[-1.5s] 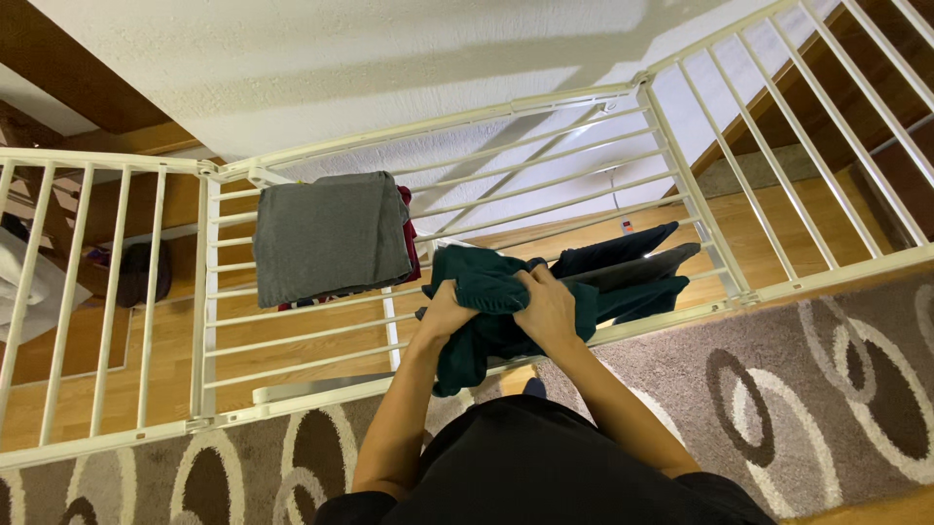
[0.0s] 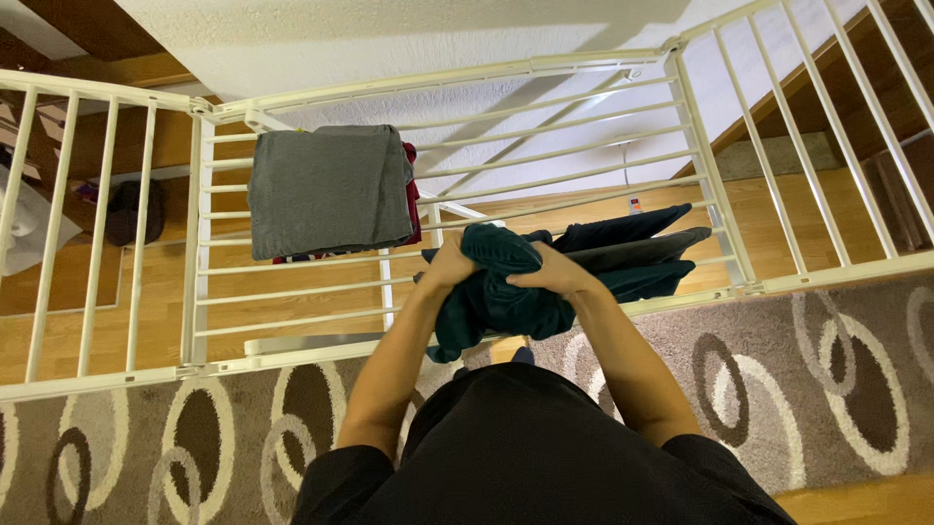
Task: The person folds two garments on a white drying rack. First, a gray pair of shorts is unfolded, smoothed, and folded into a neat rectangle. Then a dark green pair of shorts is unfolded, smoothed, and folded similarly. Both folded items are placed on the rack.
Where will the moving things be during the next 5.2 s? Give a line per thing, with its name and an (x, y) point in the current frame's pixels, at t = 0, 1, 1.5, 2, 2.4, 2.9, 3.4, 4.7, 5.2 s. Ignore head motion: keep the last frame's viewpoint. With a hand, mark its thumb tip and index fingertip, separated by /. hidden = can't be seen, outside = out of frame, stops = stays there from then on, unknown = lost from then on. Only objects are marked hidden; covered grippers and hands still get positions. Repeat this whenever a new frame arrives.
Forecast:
dark green pants with elastic waistband: (496, 292) (493, 266) (490, 274) (515, 242) (498, 246) (510, 259) (494, 249) (496, 261) (519, 269)
left hand: (501, 262)/(497, 250) (489, 265)/(477, 230) (491, 262)/(481, 228) (457, 221)/(430, 215) (533, 253)/(514, 248) (488, 228)/(498, 234) (524, 258)/(505, 241) (473, 240)/(475, 235) (448, 225)/(443, 225)
right hand: (503, 287)/(503, 262) (514, 270)/(509, 256) (512, 268)/(506, 264) (655, 210)/(644, 201) (538, 229)/(540, 231) (556, 213)/(543, 221) (545, 222)/(534, 220) (565, 267)/(573, 254) (773, 350)/(786, 336)

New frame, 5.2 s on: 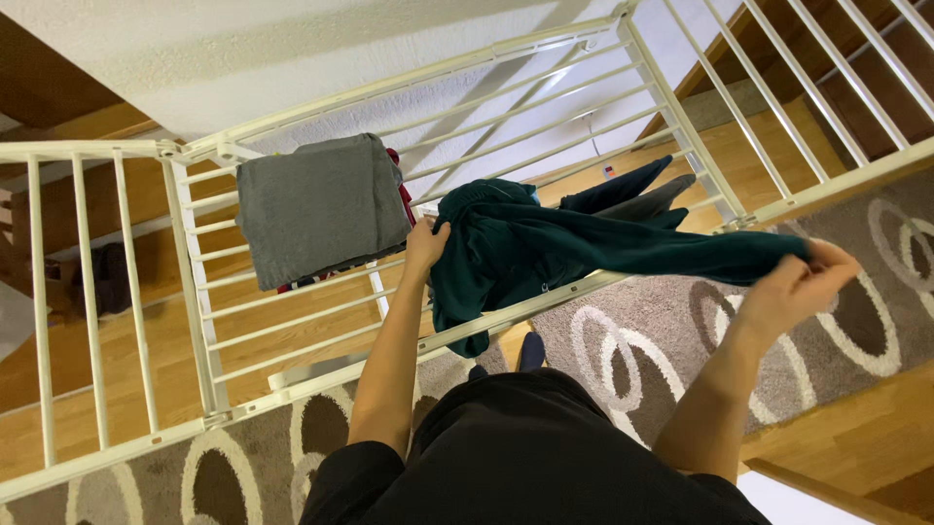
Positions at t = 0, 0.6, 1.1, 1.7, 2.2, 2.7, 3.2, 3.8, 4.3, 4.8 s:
dark green pants with elastic waistband: (533, 251) (518, 280) (537, 263) (561, 279) (586, 253) (584, 244) (616, 235) (596, 238) (605, 263) (615, 231)
left hand: (449, 225)/(443, 227) (511, 248)/(524, 240) (472, 234)/(467, 190) (518, 296)/(524, 283) (496, 259)/(463, 261) (415, 218)/(432, 193) (506, 225)/(502, 188) (468, 193)/(484, 175) (481, 230)/(456, 246) (612, 188)/(565, 164)
right hand: (793, 271)/(803, 255) (537, 237)/(512, 195) (570, 249)/(546, 235) (632, 258)/(582, 237) (673, 167)/(654, 171) (674, 193)/(688, 179) (720, 119)/(751, 87) (703, 146)/(704, 148) (725, 168)/(718, 160) (654, 179)/(617, 187)

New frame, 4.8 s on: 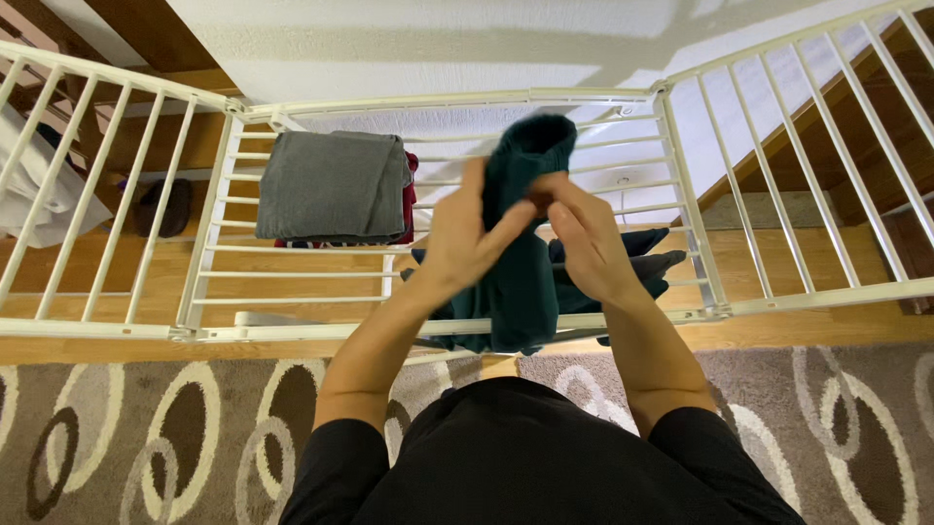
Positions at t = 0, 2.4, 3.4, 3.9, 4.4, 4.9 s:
dark green pants with elastic waistband: (521, 248) outside outside (168, 440) outside (387, 496)
left hand: (527, 209)/(500, 180) outside outside outside outside (250, 463)/(296, 428)
right hand: (553, 206)/(528, 208) outside (329, 394)/(321, 388) (411, 337)/(409, 333) (451, 434)/(440, 428) (484, 473)/(479, 466)

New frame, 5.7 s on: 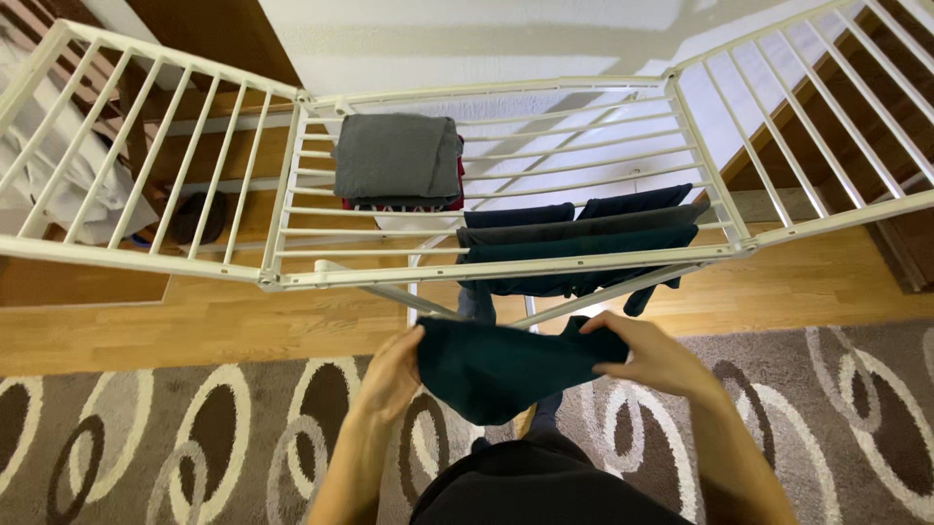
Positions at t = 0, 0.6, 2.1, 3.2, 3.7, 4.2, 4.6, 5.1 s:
dark green pants with elastic waistband: (504, 365) (561, 281) (548, 200) (547, 201) (547, 207) (544, 214) (557, 209) (557, 106)
left hand: (426, 342)/(435, 333) (455, 302)/(463, 305) (506, 286)/(510, 275) (507, 291)/(504, 295) (504, 216)/(484, 222) (518, 189)/(493, 209) (514, 155)/(505, 183) (501, 99)/(500, 128)
right hand: (596, 382)/(583, 336) (671, 275)/(749, 174) (612, 265)/(619, 272) (543, 291)/(529, 273) (591, 203)/(595, 208) (571, 182)/(581, 200) (593, 162)/(593, 175) (622, 98)/(613, 116)

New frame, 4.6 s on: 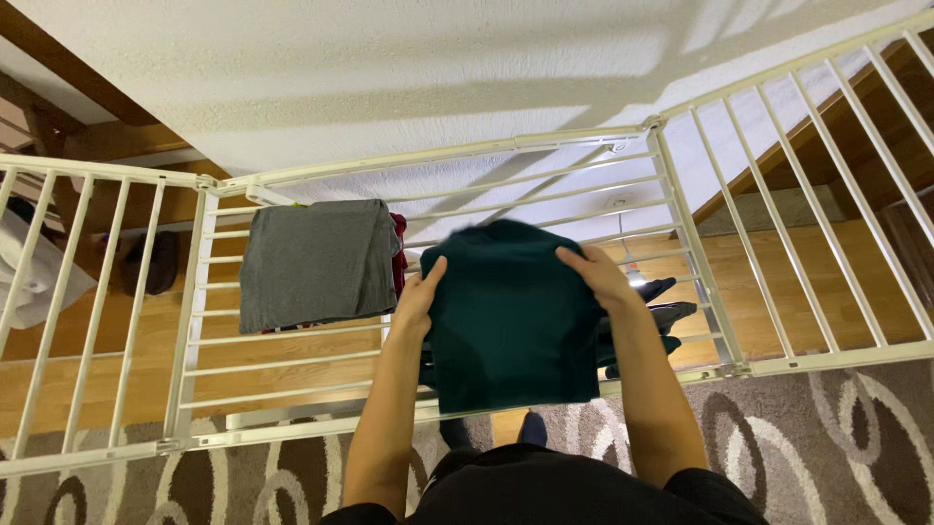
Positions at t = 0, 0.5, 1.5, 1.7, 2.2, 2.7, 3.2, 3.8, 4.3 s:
dark green pants with elastic waistband: (511, 318) (503, 199) (505, 283) (503, 283) (492, 277) (321, 203) (316, 251) (310, 248) (304, 254)
left hand: (454, 259)/(451, 280) (428, 202)/(435, 225) (453, 306)/(442, 319) (455, 303)/(427, 316) (449, 270)/(449, 278) (249, 238)/(249, 221) (250, 274)/(252, 283) (254, 275)/(229, 271) (318, 241)/(287, 209)
right hand: (554, 253)/(557, 263) (586, 182)/(577, 197) (566, 302)/(573, 317) (567, 308)/(583, 306) (536, 282)/(550, 281) (397, 236)/(397, 216) (375, 263)/(387, 256) (372, 260)/(385, 233) (307, 246)/(301, 213)

